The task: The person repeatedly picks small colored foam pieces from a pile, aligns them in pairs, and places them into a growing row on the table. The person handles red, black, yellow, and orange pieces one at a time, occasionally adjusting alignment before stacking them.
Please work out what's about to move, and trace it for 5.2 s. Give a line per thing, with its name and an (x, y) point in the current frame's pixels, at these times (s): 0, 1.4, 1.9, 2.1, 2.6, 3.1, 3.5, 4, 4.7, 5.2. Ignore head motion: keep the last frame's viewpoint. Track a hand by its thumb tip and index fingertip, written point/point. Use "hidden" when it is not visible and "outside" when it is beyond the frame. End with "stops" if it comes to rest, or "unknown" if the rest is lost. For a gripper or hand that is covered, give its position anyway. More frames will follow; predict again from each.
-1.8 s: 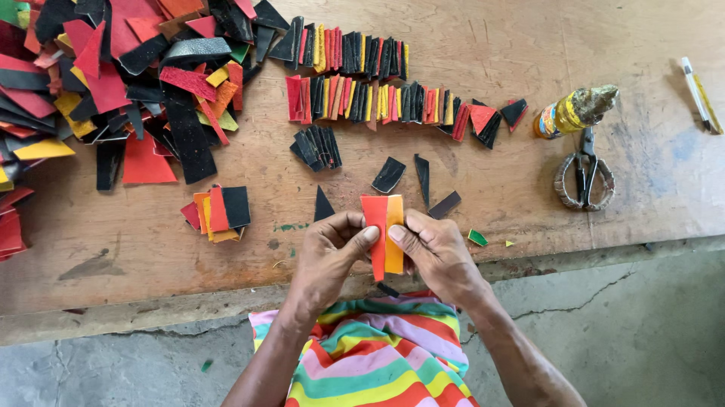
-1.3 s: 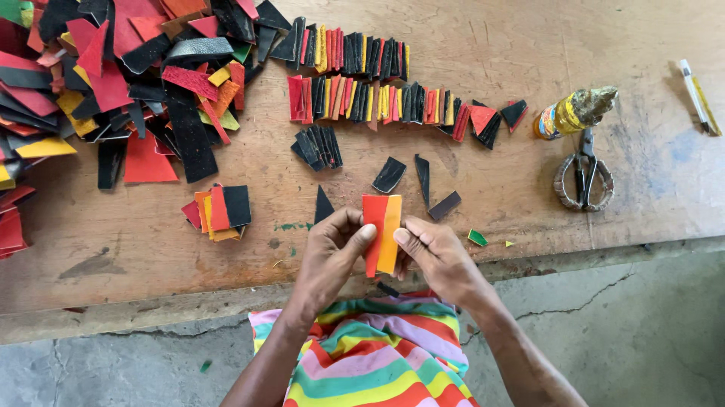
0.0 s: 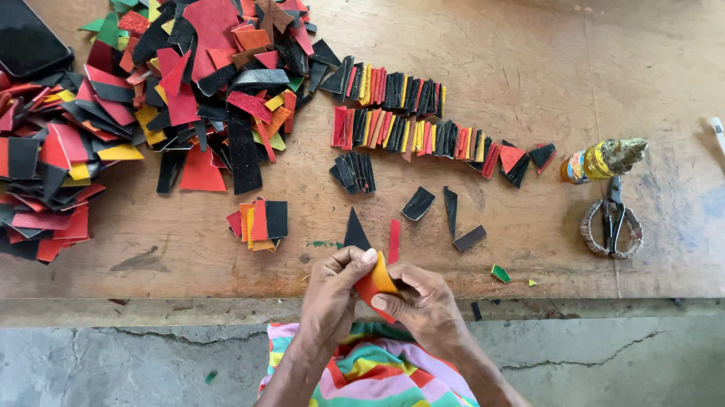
orange-red and yellow foam pair: (376, 284) (259, 233) stops
narrow red foam strip: (394, 241) (394, 241) (400, 247) (412, 248) (470, 273) (476, 268) (470, 274) (444, 236) (451, 248) (473, 246)
bunch of black foam pieces: (353, 173) (353, 173) (353, 173) (353, 173) (353, 173) (353, 173) (370, 167) (345, 171) (386, 161) (408, 173)
left hand: (368, 255)/(367, 271) (292, 233)/(285, 204) (367, 258)/(369, 233) (384, 252)/(384, 229) (475, 222)/(482, 209) (439, 228)/(443, 215) (387, 188)/(386, 155) (332, 166)/(339, 164) (370, 186)/(372, 164) (442, 204)/(472, 193)
right hand: (373, 302)/(374, 287) (395, 282)/(402, 278) (398, 264)/(418, 236) (411, 262)/(417, 247) (469, 270)/(462, 267) (471, 270)/(470, 253) (461, 276)/(460, 265) (443, 250)/(455, 236) (452, 253)/(454, 247) (473, 249)/(470, 246)

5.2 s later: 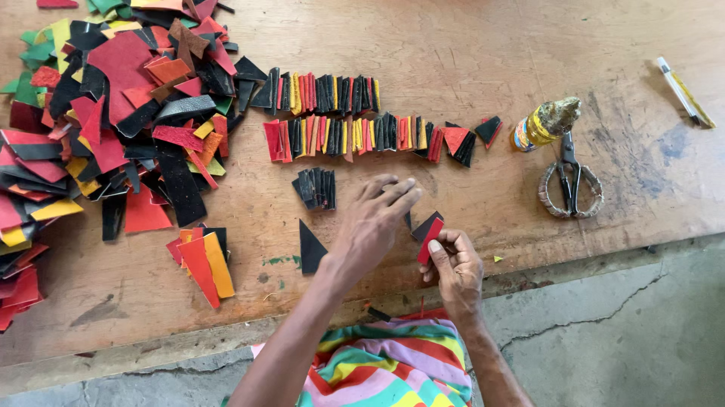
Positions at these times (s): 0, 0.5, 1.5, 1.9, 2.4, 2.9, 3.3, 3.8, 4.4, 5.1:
narrow red foam strip: (431, 241) (426, 236) (433, 245) (437, 246) (433, 251) (400, 251) stops
curved brown foam piece: (349, 139) (349, 139) (349, 139) (349, 139) (349, 139) (349, 139) (352, 136) (356, 133) (361, 129) (366, 120)
thin pointed black foam sliver: (408, 217) (404, 199) (407, 203) (430, 209) (426, 197) (399, 206) stops
left hand: (390, 205)/(416, 188) (385, 215)/(387, 209) (390, 216)/(398, 198) (412, 215)/(415, 207) (417, 209)/(413, 206) (341, 169)/(340, 130) (334, 159)/(343, 131) (334, 159)/(338, 128) (332, 143)/(343, 118) (338, 154)/(353, 150)
right hand: (433, 243)/(431, 240) (431, 242)/(429, 229) (437, 248)/(436, 237) (438, 245)/(437, 232) (432, 249)/(431, 238) (408, 228)/(412, 215) (342, 156)/(335, 133) (353, 148)/(340, 137) (358, 120)/(357, 114) (372, 103)/(371, 104)

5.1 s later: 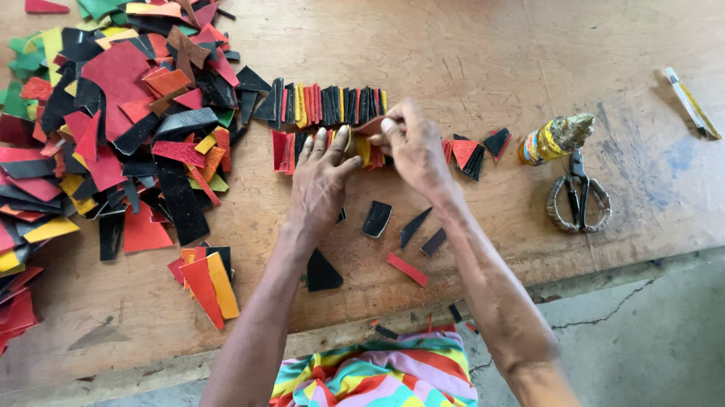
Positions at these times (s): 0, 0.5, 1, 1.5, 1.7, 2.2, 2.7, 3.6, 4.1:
narrow red foam strip: (407, 269) (407, 269) (407, 269) (411, 273) (406, 272) (405, 267) (407, 280) (389, 266) (385, 267)
curved brown foam piece: (372, 127) (426, 113) (423, 236) (366, 293) (361, 288) (368, 285) (363, 266) stops
left hand: (344, 162)/(359, 159) (344, 174)/(359, 158) (366, 217)/(367, 210) (367, 302)/(373, 289) (361, 293)/(366, 273) (360, 299)/(370, 290) (362, 283)/(359, 256) (366, 284)/(359, 255) (365, 280)/(355, 251)
right hand: (384, 114)/(382, 115) (452, 104)/(455, 101) (433, 255)/(446, 258) (410, 290)/(420, 267) (408, 283)/(415, 262) (412, 271)/(408, 261) (414, 276)/(406, 270) (396, 275)/(394, 255) (392, 274)/(389, 252)

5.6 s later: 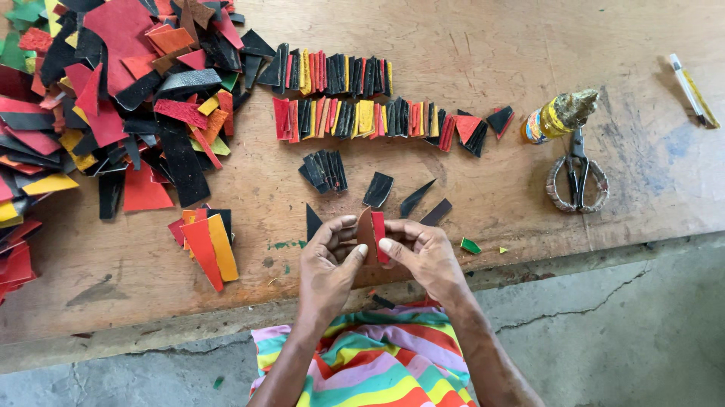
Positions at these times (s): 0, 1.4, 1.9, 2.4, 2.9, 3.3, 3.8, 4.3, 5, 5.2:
narrow red foam strip: (381, 236) (378, 233) (375, 233) (376, 234) (375, 243) (377, 244) (378, 250) (375, 258) stops
curved brown foam piece: (366, 235) (365, 234) (362, 234) (362, 233) (361, 239) (363, 242) (365, 248) (361, 257) stops
left hand: (365, 247)/(356, 218) (371, 258)/(362, 223) (367, 250)/(361, 219) (368, 247)/(364, 221) (363, 246)/(368, 231) (364, 247)/(367, 230) (370, 254)/(371, 234) (358, 240)/(366, 232) stops
right hand: (377, 237)/(372, 218) (383, 250)/(381, 228) (385, 246)/(377, 232) (381, 246)/(380, 233) (379, 246)/(374, 232) (379, 245)/(372, 232) (382, 251)/(376, 233) (377, 242)/(374, 232) stops

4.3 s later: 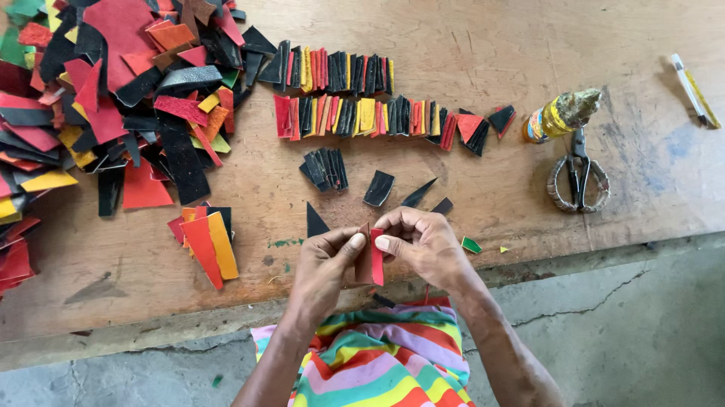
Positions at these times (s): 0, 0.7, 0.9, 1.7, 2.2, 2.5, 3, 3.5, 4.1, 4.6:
narrow red foam strip: (377, 256) (375, 254) (375, 253) (383, 254) (385, 263) (381, 267) (377, 246) (385, 237) (383, 238) (394, 237)
curved brown foam piece: (364, 254) (362, 253) (362, 253) (369, 257) (370, 267) (371, 273) (363, 243) (370, 236) (369, 236) (380, 233)
left hand: (361, 237)/(369, 229) (362, 236)/(371, 227) (364, 233)/(372, 223) (362, 236)/(367, 227) (364, 243)/(369, 236) (365, 244)/(368, 235) (359, 247)/(353, 220) (368, 259)/(373, 246) (366, 246)/(373, 238) (383, 245)/(385, 239)
right hand: (381, 239)/(377, 229) (378, 237)/(374, 227) (377, 237)/(374, 228) (378, 231)/(376, 229) (376, 238)/(376, 239) (374, 239)/(373, 235) (382, 261)/(381, 261) (382, 257)/(379, 251) (388, 244)/(380, 242) (381, 256)/(379, 256)

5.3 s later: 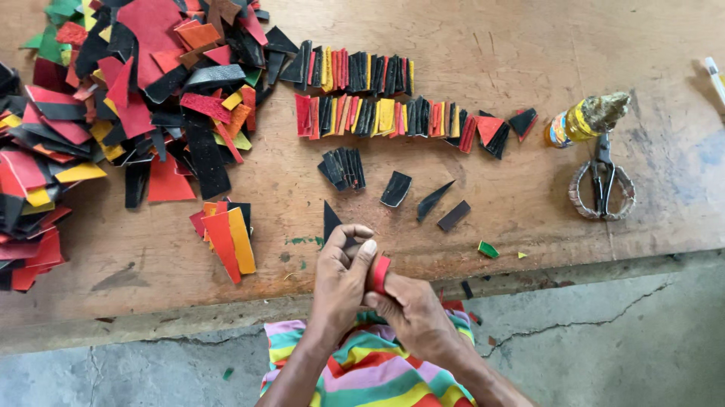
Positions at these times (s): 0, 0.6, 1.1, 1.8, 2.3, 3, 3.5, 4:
narrow red foam strip: (381, 274) (246, 228) (249, 226) (249, 226) (249, 226) (249, 226) hidden hidden
curved brown foam piece: (372, 271) (300, 248) (235, 226) (235, 226) (235, 226) (235, 226) hidden hidden
left hand: (372, 243)/(372, 236) (234, 201)/(218, 189) (339, 233)/(322, 209) (302, 221)/(319, 215) (283, 164)/(285, 132) (300, 132)/(290, 110) (304, 67)/(290, 50) (297, 57)/(293, 51)
right hand: (368, 296)/(373, 290) (372, 288)/(371, 280) (378, 273)/(403, 286) (416, 255)/(416, 258) (413, 249)/(414, 250) (381, 201)/(381, 187) (315, 47)/(302, 11) (323, 41)/(319, 35)

